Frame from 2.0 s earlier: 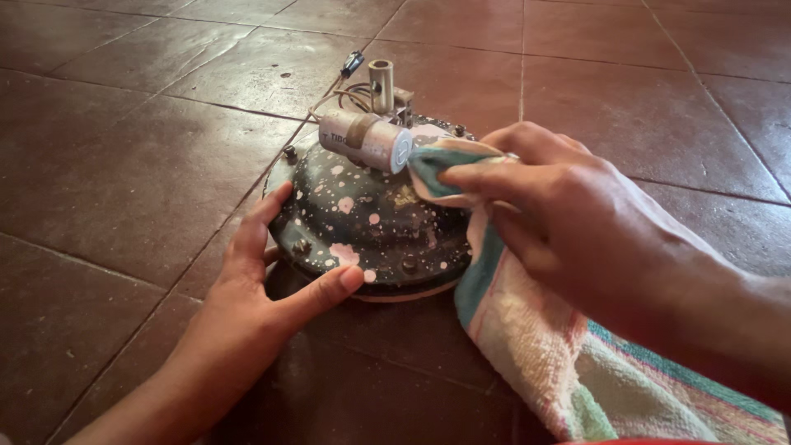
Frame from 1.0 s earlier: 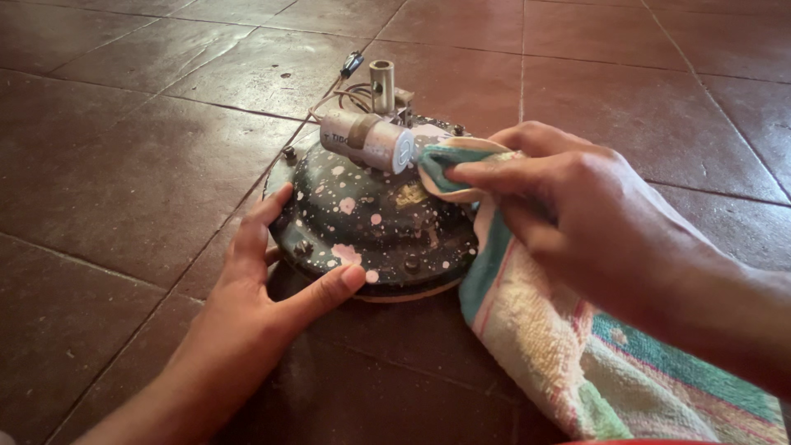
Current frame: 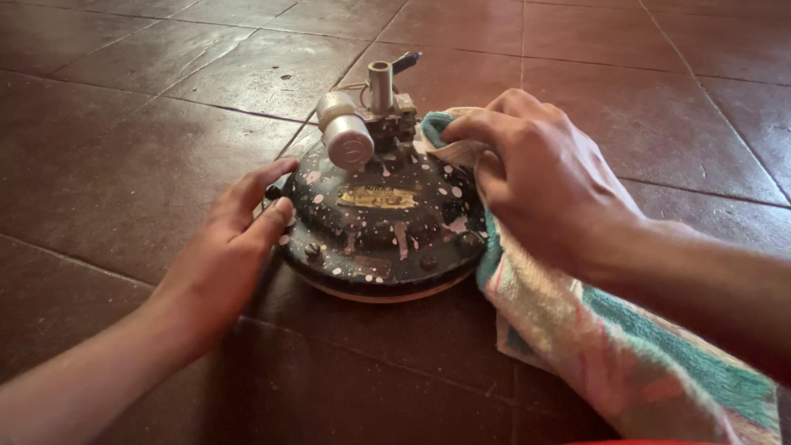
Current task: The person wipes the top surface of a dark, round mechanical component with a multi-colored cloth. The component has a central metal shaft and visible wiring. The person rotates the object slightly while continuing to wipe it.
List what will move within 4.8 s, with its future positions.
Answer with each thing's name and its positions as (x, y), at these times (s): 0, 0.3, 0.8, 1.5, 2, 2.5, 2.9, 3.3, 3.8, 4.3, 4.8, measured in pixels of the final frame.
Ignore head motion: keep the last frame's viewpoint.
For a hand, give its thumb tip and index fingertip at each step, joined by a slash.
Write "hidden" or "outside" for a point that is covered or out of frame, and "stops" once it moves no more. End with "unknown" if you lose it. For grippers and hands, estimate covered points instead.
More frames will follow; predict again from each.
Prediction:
multi-colored striped towel: (569, 309) (554, 314) (556, 310) (540, 337) (538, 331) (547, 317) (567, 302) (550, 315) stops
left hand: (288, 204)/(299, 170) (369, 261)/(273, 181) (303, 232)/(252, 195) (367, 285)/(260, 191) (366, 286)/(260, 193) (368, 285)/(264, 188) (369, 287)/(265, 184) (367, 284)/(267, 186) (364, 283)/(261, 189) stops
right hand: (475, 164)/(455, 151) (468, 167)/(444, 152) (491, 167)/(470, 162) (436, 212)/(405, 199) (455, 208)/(422, 199) (477, 197)/(450, 182) (485, 170)/(457, 158) (459, 186)/(439, 182) (464, 203)/(435, 174) (481, 200)/(438, 174) (474, 195)/(440, 177)

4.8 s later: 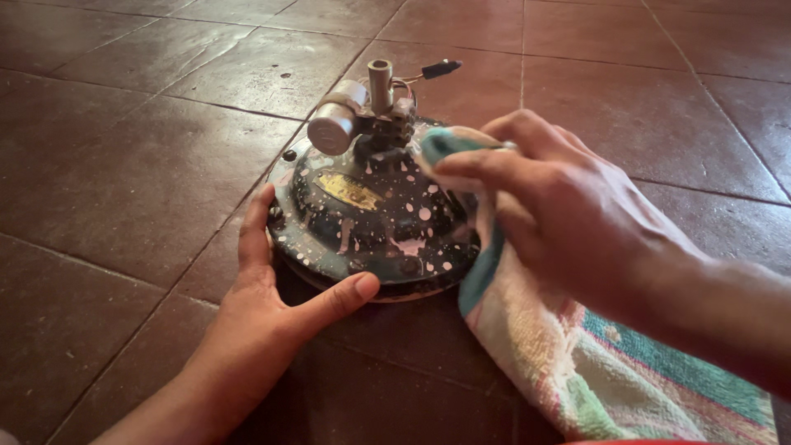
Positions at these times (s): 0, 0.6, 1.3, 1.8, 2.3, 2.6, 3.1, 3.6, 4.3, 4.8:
multi-colored striped towel: (546, 321) (547, 322) (538, 334) (537, 336) (539, 337) (535, 342) (535, 343) (536, 341) (550, 323) (549, 322)
left hand: (366, 287)/(258, 191) (367, 286)/(258, 189) (364, 287)/(257, 191) (365, 286)/(250, 192) (366, 287)/(249, 197) (366, 287)/(248, 196) (366, 286)/(254, 196) (367, 285)/(252, 195) (348, 272)/(250, 190) (290, 235)/(257, 194)
right hand: (476, 198)/(442, 180) (471, 198)/(436, 180) (461, 216)/(416, 171) (471, 224)/(437, 195) (456, 219)/(424, 181) (454, 235)/(413, 211) (459, 240)/(410, 215) (468, 241)/(402, 211) (491, 198)/(460, 175) (491, 188)/(456, 176)

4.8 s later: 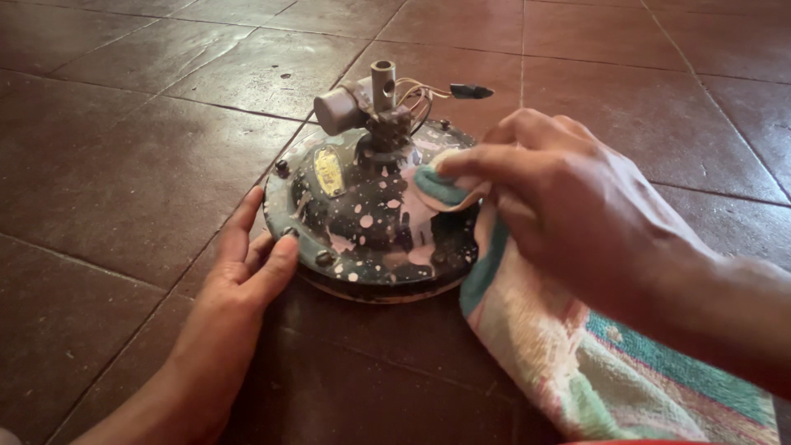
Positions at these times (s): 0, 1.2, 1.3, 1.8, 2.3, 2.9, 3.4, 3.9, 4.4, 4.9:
multi-colored striped towel: (549, 321) (533, 343) (540, 328) (546, 323) (541, 327) (538, 336) (536, 344) (535, 344) (538, 335) (541, 328)
left hand: (289, 235)/(256, 194) (343, 274)/(265, 191) (341, 275)/(267, 190) (342, 276)/(262, 195) (287, 218)/(287, 216) (273, 207)/(292, 236) (263, 219)/(284, 234) (268, 228)/(295, 231) (246, 210)/(268, 224) (273, 200)/(286, 215)
right hand: (491, 188)/(455, 176) (443, 249)/(396, 230) (463, 206)/(428, 202) (457, 194)/(425, 188) (479, 200)/(440, 171) (465, 208)/(419, 174) (438, 226)/(400, 212) (441, 234)/(393, 217) (459, 213)/(425, 176) (463, 195)/(447, 165)

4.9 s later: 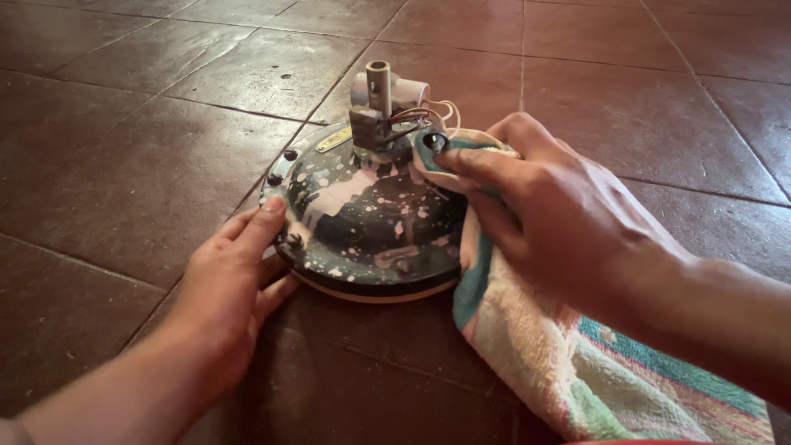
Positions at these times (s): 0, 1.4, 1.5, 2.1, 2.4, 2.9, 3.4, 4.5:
paint-speckled black fan motor: (374, 198) (376, 191) (379, 183) (387, 166) (386, 167) (387, 166) (386, 167) (378, 175)
multi-colored striped towel: (541, 326) (540, 326) (539, 323) (552, 308) (551, 312) (548, 319) (550, 317) (544, 322)
left hand: (273, 198)/(286, 213) (398, 272)/(262, 196) (395, 259)/(276, 183) (353, 199)/(345, 230) (357, 199)/(368, 221) (362, 204)/(378, 255) (353, 216)/(357, 255) (345, 225)/(315, 230)
right hand: (463, 194)/(447, 163) (463, 202)/(448, 161) (464, 204)/(446, 159) (468, 169)/(447, 140) (476, 182)/(423, 136) (465, 203)/(452, 145) (478, 178)/(445, 159) (464, 196)/(421, 157)

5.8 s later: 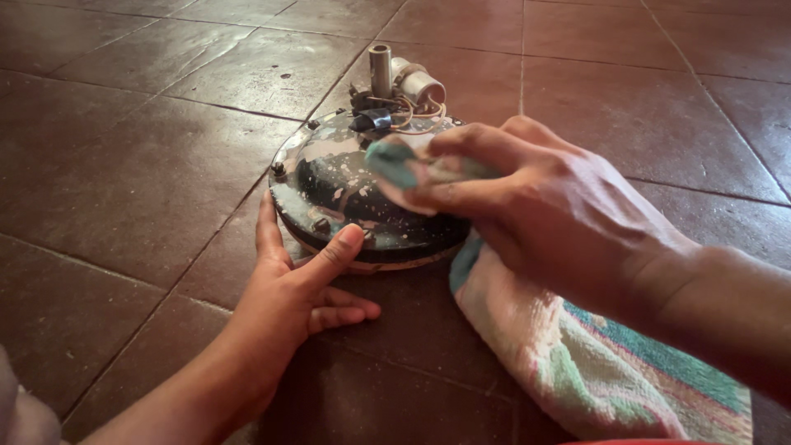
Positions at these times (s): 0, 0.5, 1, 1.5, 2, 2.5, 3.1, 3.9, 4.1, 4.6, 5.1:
left hand: (355, 223)/(277, 187) (357, 222)/(264, 191) (355, 225)/(273, 192) (357, 224)/(276, 191) (355, 224)/(278, 191) (317, 209)/(266, 218) (341, 238)/(278, 200) (342, 232)/(281, 198) (340, 234)/(277, 200) (339, 234)/(278, 197) (276, 220)/(245, 227)
right hand: (458, 207)/(408, 199) (461, 217)/(405, 201) (466, 211)/(397, 198) (462, 213)/(405, 189) (462, 212)/(408, 200) (436, 214)/(399, 180) (470, 193)/(440, 164) (450, 210)/(408, 198) (480, 190)/(450, 167) (489, 196)/(462, 176) (481, 198)/(444, 177)

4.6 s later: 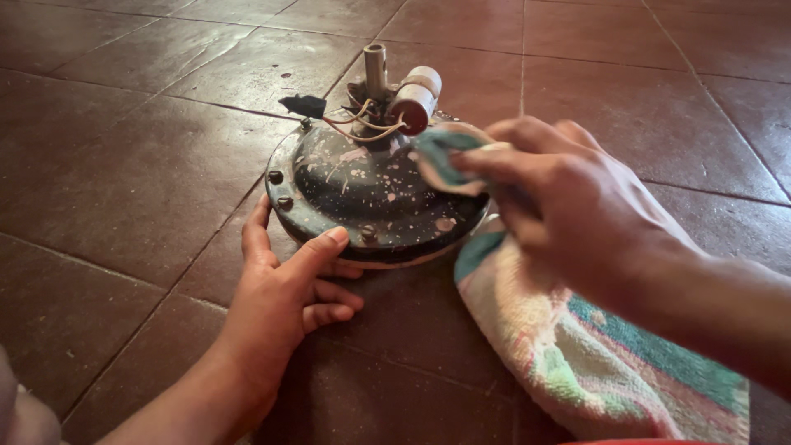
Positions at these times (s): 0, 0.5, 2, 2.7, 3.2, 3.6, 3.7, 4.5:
multi-colored striped towel: (549, 311) (543, 315) (538, 316) (531, 326) (535, 324) (542, 314) (537, 319) (536, 318)
left hand: (337, 234)/(277, 197) (274, 220)/(243, 227) (337, 235)/(272, 199) (335, 233)/(274, 196) (336, 234)/(274, 199) (334, 234)/(273, 196) (334, 234)/(273, 198) (338, 232)/(274, 207)
right hand: (487, 196)/(460, 176) (478, 198)/(442, 177) (468, 196)/(433, 181) (459, 212)/(423, 196) (462, 209)/(423, 193) (482, 199)/(459, 170) (468, 196)/(445, 176) (466, 204)/(431, 186)

